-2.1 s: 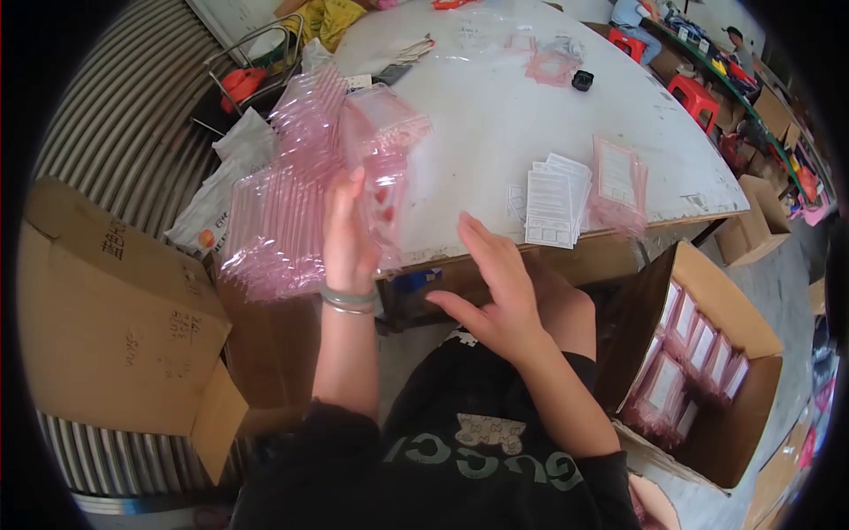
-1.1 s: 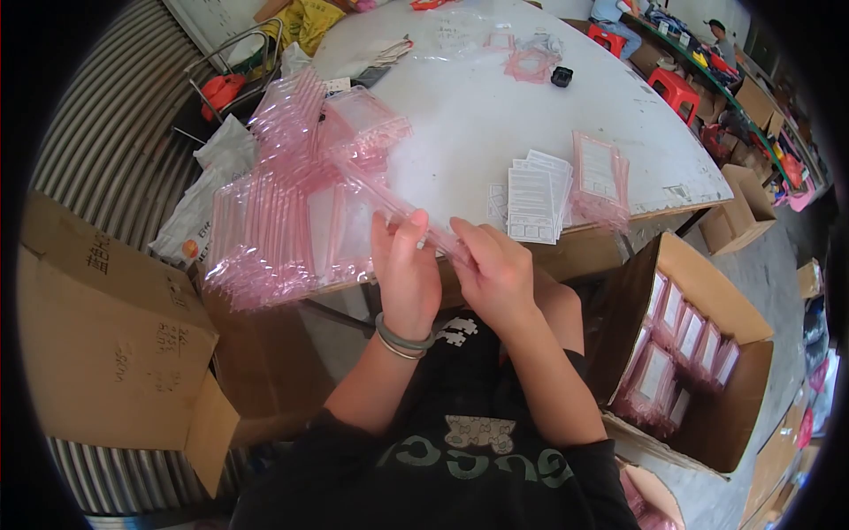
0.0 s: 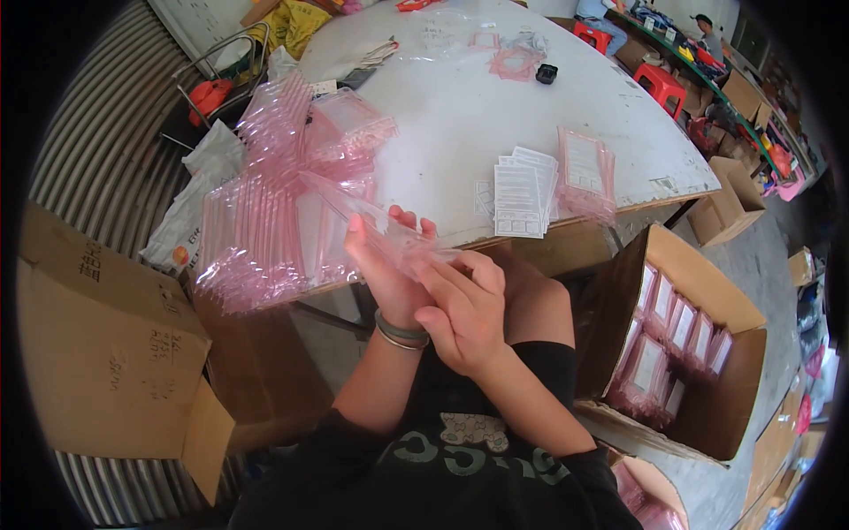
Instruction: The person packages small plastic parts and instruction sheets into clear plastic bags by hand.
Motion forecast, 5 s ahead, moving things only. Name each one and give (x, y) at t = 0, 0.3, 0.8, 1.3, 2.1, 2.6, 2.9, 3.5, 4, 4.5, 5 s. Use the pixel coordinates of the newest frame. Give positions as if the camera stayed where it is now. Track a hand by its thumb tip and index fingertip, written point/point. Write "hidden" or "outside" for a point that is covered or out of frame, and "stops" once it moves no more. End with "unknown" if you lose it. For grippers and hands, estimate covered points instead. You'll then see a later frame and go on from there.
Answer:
clear bag with pink plastic frame: (378, 228) (397, 234) (391, 240) (393, 230) (386, 210) (387, 217) (376, 217) (391, 216) (392, 213) (400, 220) (418, 219)
white instruction sheet: (517, 200) (517, 200) (517, 200) (517, 200) (520, 199) (528, 198) (460, 260) (457, 284) (449, 266) (439, 256) (420, 216)
left hand: (342, 217)/(389, 213) (365, 227)/(406, 199) (353, 260)/(404, 176) (361, 248)/(425, 182) (338, 200)/(406, 192) (340, 203)/(408, 194) (333, 206)/(398, 189) (345, 204)/(427, 192) (350, 209)/(421, 193) (356, 214)/(422, 193) (383, 230)/(444, 195)
right hand: (411, 312)/(427, 268) (412, 373)/(436, 260) (404, 384)/(422, 254) (396, 377)/(393, 257) (520, 238)/(528, 221) (607, 243)/(608, 214) (542, 292)/(542, 262) (535, 323)/(536, 289) (507, 327)/(503, 288) (491, 321)/(491, 294) (473, 273)/(470, 248)

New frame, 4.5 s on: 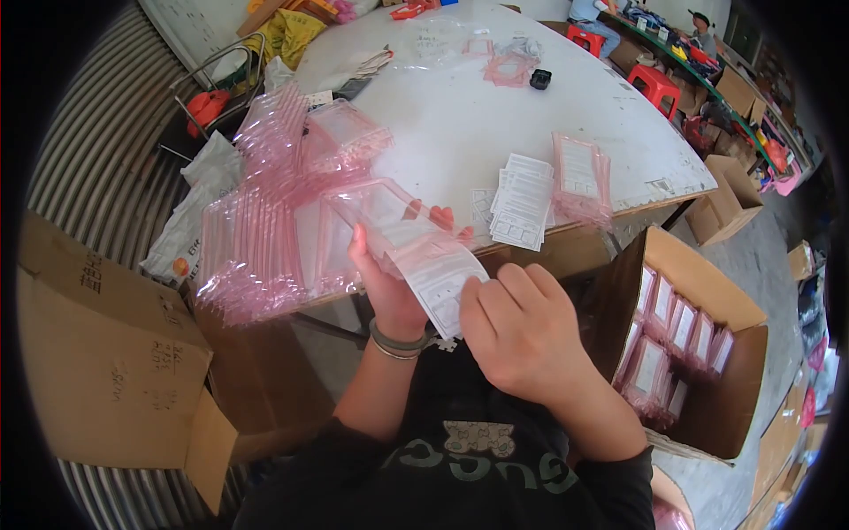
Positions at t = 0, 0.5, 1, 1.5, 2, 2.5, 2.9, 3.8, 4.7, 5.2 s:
clear bag with pink plastic frame: (395, 232) (411, 231) (420, 229) (580, 167) stops
clear bag with pink plastic frame: (337, 246) (337, 246) (337, 246) (345, 222) (370, 207) (381, 223) (370, 233) (391, 234) (372, 226) (374, 224)
white instruction sheet: (432, 268) (413, 227) (421, 222) (578, 159) stops
white instruction sheet: (524, 201) (524, 201) (524, 201) (524, 201) (524, 201) (524, 201) (524, 201) (524, 201) (480, 260) (450, 297)
left hand: (353, 226)/(417, 204) (379, 242)/(439, 205) (385, 233)/(452, 206) (365, 236)/(321, 221) (331, 194)/(387, 203) (341, 211)/(403, 213) (329, 230)/(397, 219) (377, 216)/(403, 206) (323, 208)/(388, 192) (321, 213)/(395, 198)
right hand: (487, 329)/(486, 302) (469, 282)/(465, 257) (477, 298)/(467, 258) (566, 208)/(575, 172) (402, 292)/(405, 251) (429, 269)/(416, 247) (408, 312)/(408, 276) (407, 336)/(398, 275) (547, 269)/(550, 256) (531, 325)/(544, 316)

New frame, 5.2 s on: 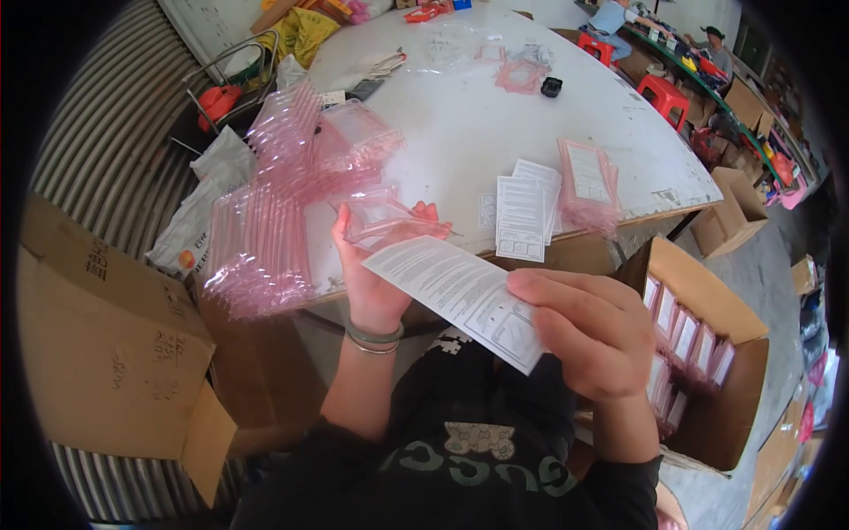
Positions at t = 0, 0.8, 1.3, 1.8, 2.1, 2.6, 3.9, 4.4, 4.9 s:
clear bag with pink plastic frame: (387, 223) (411, 236) (426, 222) (588, 165) stops
clear bag with pink plastic frame: (325, 241) (325, 241) (325, 241) (334, 229) (383, 244) (402, 243) (376, 229) (425, 226) (382, 234)
white instruction sheet: (462, 294) (414, 233) (425, 217) (587, 163) stops
left hand: (333, 210)/(407, 198) (385, 232)/(443, 215) (387, 215)/(459, 201) (367, 242)/(354, 243) (356, 243)/(385, 213) (346, 223)/(427, 208) (374, 245)/(416, 211) (402, 234)/(426, 219) (367, 230)/(396, 226)
right hand: (538, 326)/(551, 316) (463, 277)/(461, 260) (475, 287)/(466, 246) (520, 241)/(522, 192) (423, 283)/(413, 258) (444, 289)/(428, 259) (397, 330)/(418, 210) (435, 292)/(442, 228) (496, 298)/(499, 291)

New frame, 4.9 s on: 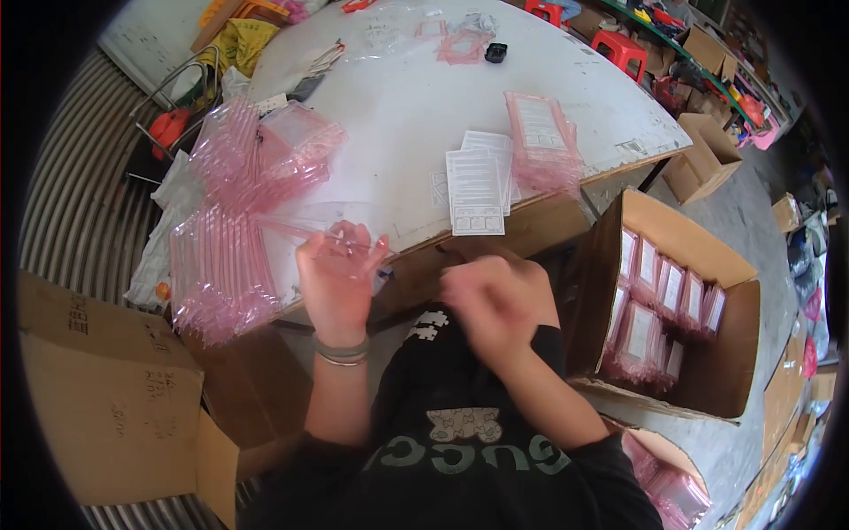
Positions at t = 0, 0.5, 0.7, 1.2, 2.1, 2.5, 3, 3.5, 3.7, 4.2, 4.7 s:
clear bag with pink plastic frame: (325, 236) (336, 236) (330, 235) (328, 237) (331, 238) (326, 234) (328, 235) (325, 239) (338, 250) (340, 254) (417, 163)
white instruction sheet: (475, 192) (476, 189) (491, 191) (525, 163) (446, 286) (431, 277) (439, 279) (403, 288) (354, 265) (344, 246) (411, 158)
left hand: (310, 235)/(340, 224) (310, 236)/(345, 228) (300, 239)/(344, 223) (294, 243)/(338, 218) (289, 245)/(349, 213) (286, 244)/(339, 201) (277, 249)/(351, 204) (282, 257)/(347, 201) (291, 273)/(359, 198) (309, 293)/(361, 202) (406, 220)/(423, 188)
right hand: (449, 284)/(450, 276) (497, 210)/(489, 227) (507, 218)/(502, 223) (533, 219)/(538, 212) (542, 303)/(546, 285) (533, 328)/(536, 298) (538, 313)/(542, 283) (497, 331)/(487, 311) (428, 307)/(416, 285) (421, 278)/(410, 260) (493, 222)/(509, 184)

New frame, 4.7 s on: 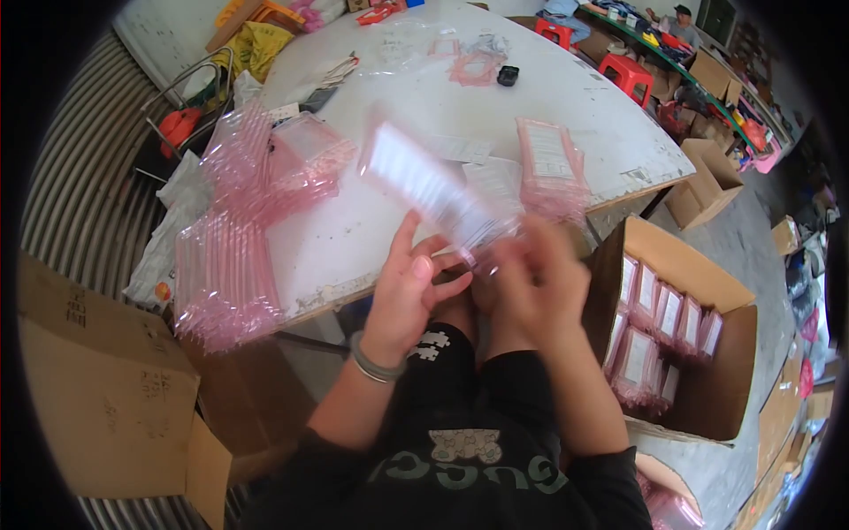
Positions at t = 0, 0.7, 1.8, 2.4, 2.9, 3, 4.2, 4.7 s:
clear bag with pink plastic frame: (432, 189) (541, 148) stops
clear bag with pink plastic frame: (309, 143) (297, 132) (365, 260) (377, 259) (372, 265) (379, 265) (355, 258) (344, 275)
white instruction sheet: (427, 184) (540, 146) stops
left hand: (421, 247)/(436, 214) (300, 137)/(274, 125) (333, 261)/(382, 208) (310, 262)/(379, 218) (331, 271)/(378, 218) (329, 265)/(391, 225) (322, 266)/(385, 225) (291, 277)/(372, 228)
right hand: (504, 252)/(521, 215) (544, 240)/(547, 228) (439, 275)/(442, 235) (441, 275)/(443, 230) (436, 268)/(462, 239) (434, 268)/(469, 251) (387, 363)/(381, 284) (396, 370)/(379, 310)

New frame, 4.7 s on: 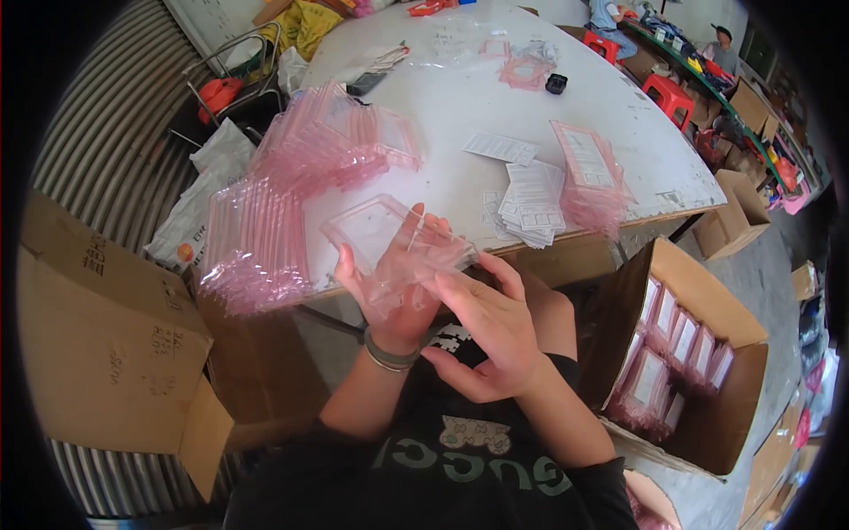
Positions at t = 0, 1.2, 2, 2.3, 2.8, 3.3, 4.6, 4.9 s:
clear bag with pink plastic frame: (394, 249) (400, 243) (391, 239) (385, 237) (376, 238) (401, 252) (417, 268) (418, 258)
white instruction sheet: (536, 197) (536, 197) (545, 202) (486, 272) (465, 299) (428, 271) (421, 257) (419, 247)
left hand: (335, 247)/(423, 210) (383, 235)/(430, 213) (350, 224)/(414, 217) (341, 218)/(410, 211) (321, 232)/(412, 203) (342, 241)/(441, 209) (388, 293)/(467, 221) (388, 276)/(454, 217)
right hand: (431, 351)/(429, 287) (425, 335)/(418, 274) (564, 236)/(565, 237) (584, 309)/(595, 293) (532, 364)/(533, 359) (460, 358)/(455, 331) (486, 308)/(486, 283) (478, 303)/(473, 271)

